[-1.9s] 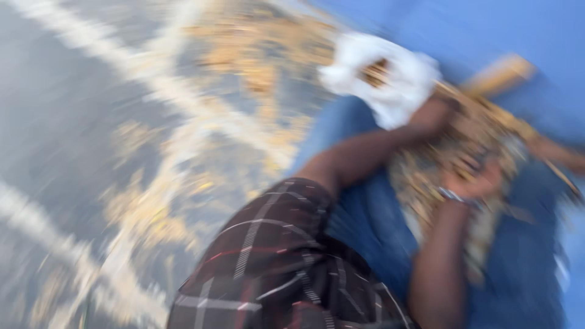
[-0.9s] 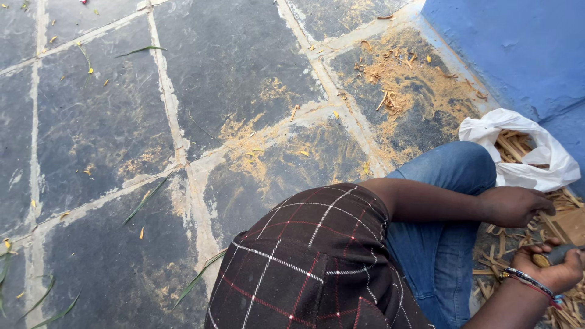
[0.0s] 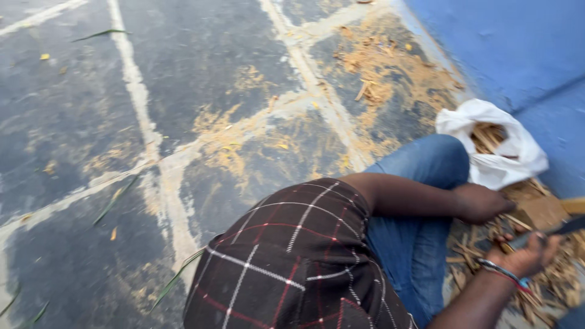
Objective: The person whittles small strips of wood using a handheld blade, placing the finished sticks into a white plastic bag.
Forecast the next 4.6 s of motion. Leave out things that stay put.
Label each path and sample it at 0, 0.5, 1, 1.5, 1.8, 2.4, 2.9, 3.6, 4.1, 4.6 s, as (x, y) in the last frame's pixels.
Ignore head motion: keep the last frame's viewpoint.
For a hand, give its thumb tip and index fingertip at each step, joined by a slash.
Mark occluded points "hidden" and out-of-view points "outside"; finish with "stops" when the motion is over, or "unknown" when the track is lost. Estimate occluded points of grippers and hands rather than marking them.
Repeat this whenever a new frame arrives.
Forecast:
wide flat blade with grey handle: (548, 234) (540, 242) (531, 246) (535, 228) (546, 245) (574, 252) (547, 276) (539, 275) (521, 268) (517, 265)
thin wooden strip being whittled: hidden hidden hidden hidden hidden hidden (545, 233) (563, 233) (555, 232) hidden
left hand: (497, 215)/(512, 210) (501, 222)/(511, 220) (499, 224)/(514, 220) (498, 213)/(499, 211) (495, 224)/(498, 223) (503, 215)/(520, 211) (520, 231)/(524, 230) (530, 232)/(543, 232) (530, 235)/(537, 237) (521, 232)/(526, 225)
right hand: (537, 234)/(557, 233) (533, 244)/(545, 238) (533, 243)/(536, 241) (529, 226)/(528, 220) (533, 244)/(542, 241) (553, 254)/(577, 259) (523, 278)/(548, 279) (516, 279)/(536, 280) (500, 273)/(521, 274) (491, 277)/(509, 272)

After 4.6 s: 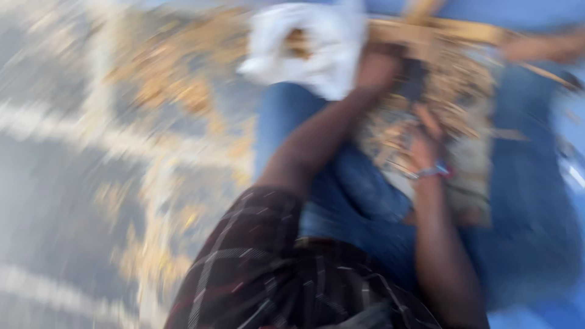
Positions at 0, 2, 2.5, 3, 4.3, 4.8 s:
wide flat blade with grey handle: (414, 96) (396, 85) (393, 78) (408, 58) (421, 72) (414, 86)
right hand: (408, 125)/(416, 107) (398, 84)/(395, 74) (389, 71)/(390, 53) (409, 68)/(414, 56) (415, 89)/(422, 79) (408, 102)/(419, 85)

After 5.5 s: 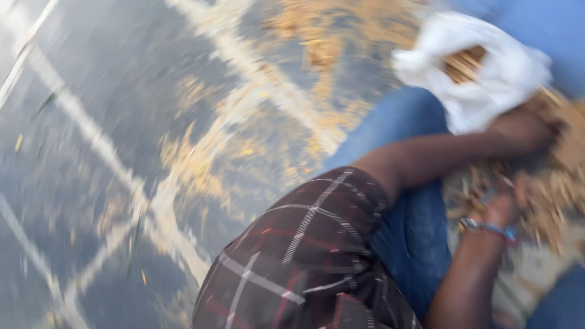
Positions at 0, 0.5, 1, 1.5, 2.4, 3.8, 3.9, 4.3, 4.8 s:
wide flat blade with grey handle: (516, 172) (517, 182) (516, 188) (524, 187) outside (561, 193) (560, 193) (551, 199) (547, 198)
right hand: (507, 179)/(514, 174) (516, 190)/(519, 180) (517, 188)/(525, 176) (533, 175)/(538, 163) outside (548, 205)/(569, 200) (544, 206)/(568, 199) (539, 210)/(560, 202) (531, 208)/(553, 199)

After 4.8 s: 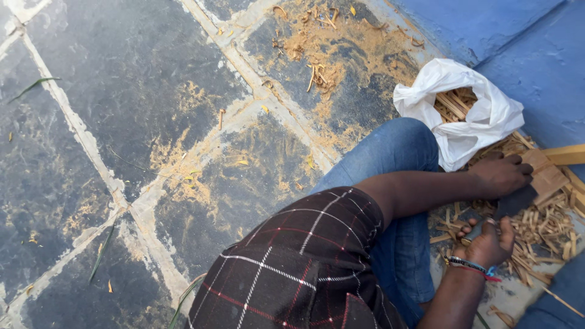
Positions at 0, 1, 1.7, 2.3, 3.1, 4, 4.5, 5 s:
wide flat blade with grey handle: (499, 214) (494, 206) (492, 195) (497, 188) (501, 180) (503, 185) (505, 184) (516, 191)
left hand: (513, 186)/(521, 182) (515, 187)/(526, 182) (512, 184)/(529, 175) (506, 186)/(525, 176) (485, 191)/(506, 180) (479, 196)/(506, 183) (474, 201)/(508, 182) (483, 205)/(512, 190)
right hand: (486, 222)/(504, 215) (485, 214)/(502, 208) (484, 201)/(499, 194) (491, 194)/(500, 185) (489, 185)/(504, 180) (491, 186)/(507, 181) (490, 187)/(506, 182) (497, 197)/(510, 193)

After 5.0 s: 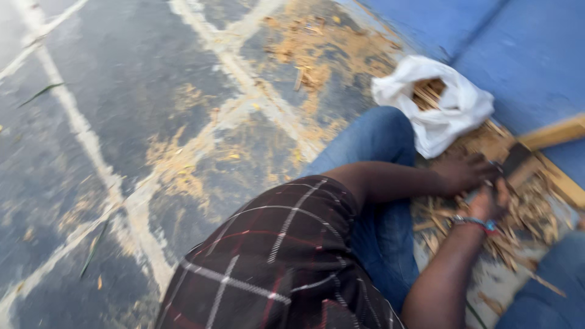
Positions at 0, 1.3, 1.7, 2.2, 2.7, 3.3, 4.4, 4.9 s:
wide flat blade with grey handle: (503, 171) (499, 208) (491, 206) (495, 201) (497, 191) outside (552, 226) (527, 226)
thin wooden strip being whittled: hidden (521, 165) (529, 166) hidden hidden (520, 175) (494, 185) (505, 178)
left hand: (471, 187)/(498, 170) (496, 175)/(512, 171) (499, 175)/(521, 171) (498, 178)/(520, 164) (495, 180)/(516, 165) (496, 188)/(511, 177) (486, 178)/(495, 176) (508, 162)/(519, 170)
right hand: (485, 178)/(497, 174) (486, 218)/(499, 214) (483, 218)/(491, 212) (486, 209)/(492, 203) (489, 197)/(494, 192) outside (538, 237)/(547, 232) (512, 236)/(521, 232)

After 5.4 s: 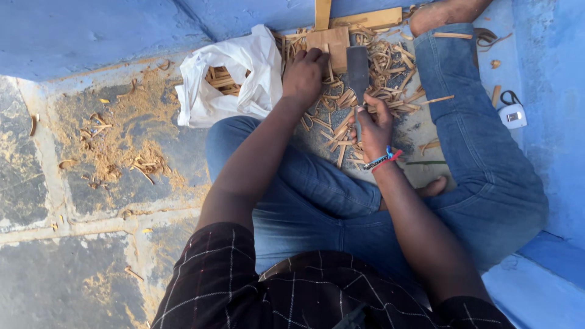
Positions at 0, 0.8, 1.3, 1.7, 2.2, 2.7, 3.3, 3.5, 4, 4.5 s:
wide flat blade with grey handle: (359, 90) (337, 90) (339, 80) (337, 81) (334, 76) (348, 77) (351, 68) (327, 80) (322, 73) (316, 62)
thin wooden strip being whittled: (329, 62) (325, 41) (328, 42) (330, 42) hidden hidden hidden hidden (307, 66) (312, 77)
left hand: (318, 70)/(327, 55) (323, 58)/(327, 47) (320, 61)/(323, 53) (333, 86)/(333, 60) (332, 78)/(333, 51) (314, 68)/(323, 50) (326, 69)/(323, 62) (304, 71)/(303, 57) (303, 77)/(305, 58) (307, 83)/(313, 58)
right hand: (358, 109)/(362, 96) (340, 108)/(342, 91) (342, 95)/(343, 79) (339, 97)/(341, 81) (338, 89)/(339, 75) (348, 91)/(352, 76) (356, 91)/(359, 78) (331, 88)/(333, 76) (324, 83)/(328, 67) (315, 70)/(316, 58)

